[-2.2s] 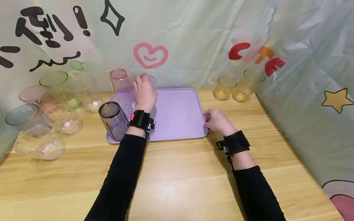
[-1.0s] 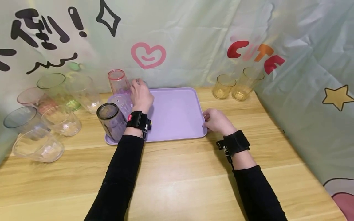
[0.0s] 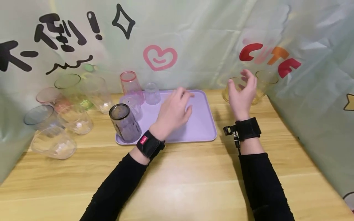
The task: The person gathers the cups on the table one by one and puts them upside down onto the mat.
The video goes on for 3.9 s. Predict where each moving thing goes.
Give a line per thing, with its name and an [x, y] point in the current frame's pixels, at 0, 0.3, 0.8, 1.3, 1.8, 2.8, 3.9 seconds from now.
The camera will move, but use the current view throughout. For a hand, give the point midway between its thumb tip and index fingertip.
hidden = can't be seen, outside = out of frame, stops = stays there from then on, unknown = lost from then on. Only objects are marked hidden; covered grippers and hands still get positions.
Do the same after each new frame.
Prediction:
left hand: [194, 100] [199, 123] [199, 145] [194, 143] [193, 142] [193, 142] [192, 137]
right hand: [240, 74] [248, 72] [253, 79] [247, 86] [245, 90] [241, 90] [233, 87]

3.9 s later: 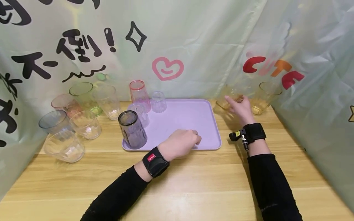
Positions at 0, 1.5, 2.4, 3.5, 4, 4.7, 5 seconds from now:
short amber glass: [230, 98] [187, 96] [164, 97] [160, 109] stops
left hand: [196, 143] [189, 101] [171, 91] [167, 103] stops
right hand: [237, 96] [196, 96] [212, 109] [217, 117] stops

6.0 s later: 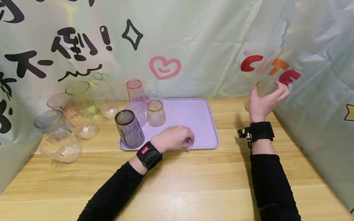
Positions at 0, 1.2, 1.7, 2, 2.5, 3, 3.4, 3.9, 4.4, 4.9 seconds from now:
tall amber glass: [262, 96] [257, 99] [245, 92] [236, 88] [219, 88] [202, 96] [195, 100] [194, 100] [188, 99] [173, 102]
left hand: [193, 147] [191, 150] [191, 149] [189, 149] [195, 125] [193, 108] [194, 109] [197, 109] [192, 101] [179, 93]
right hand: [269, 83] [263, 94] [254, 90] [246, 88] [228, 83] [209, 87] [199, 93] [201, 91] [205, 89] [210, 102]

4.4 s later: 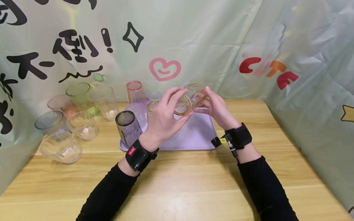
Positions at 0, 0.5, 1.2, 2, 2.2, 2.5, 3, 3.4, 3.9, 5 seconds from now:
tall amber glass: [188, 100] [173, 103] [162, 120] [155, 127] [155, 127] [155, 128] [158, 126] stops
clear faceted tumbler: [61, 147] [61, 147] [61, 147] [61, 147] [61, 147] [61, 147] [61, 147] [61, 147] [61, 147] [70, 125]
left hand: [192, 102] [179, 94] [170, 105] [161, 117] [161, 118] [163, 115] [129, 92] [68, 120] [57, 146] [68, 126]
right hand: [205, 90] [210, 103] [214, 118] [214, 119] [214, 119] [214, 120] [214, 120] [214, 119] [215, 119] [206, 108]

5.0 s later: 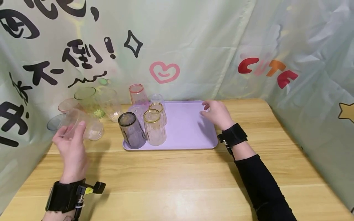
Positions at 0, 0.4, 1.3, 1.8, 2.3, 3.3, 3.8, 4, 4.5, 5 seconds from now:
clear faceted tumbler: [76, 125] [98, 105] [165, 107] [169, 105] [188, 89] [173, 102] [171, 103] stops
left hand: [75, 126] [89, 107] [158, 101] [166, 107] [190, 129] [183, 149] [184, 149] [184, 148] [184, 126] [111, 94]
right hand: [205, 108] [198, 103] [176, 110] [180, 107] [200, 89] [176, 96] [174, 98] [178, 97] [207, 110] [216, 123]

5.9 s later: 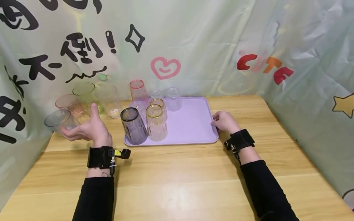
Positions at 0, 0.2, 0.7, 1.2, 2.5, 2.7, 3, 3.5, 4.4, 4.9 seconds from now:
clear faceted tumbler: [87, 122] [87, 122] [88, 122] [88, 119] [118, 89] [131, 90] [149, 94] [177, 107] [195, 90] [193, 91]
left hand: [78, 117] [83, 121] [90, 122] [91, 118] [113, 93] [127, 94] [145, 95] [171, 104] [185, 119] [183, 138]
right hand: [215, 121] [216, 121] [215, 121] [215, 121] [214, 118] [211, 107] [199, 100] [186, 111] [201, 88] [193, 86]

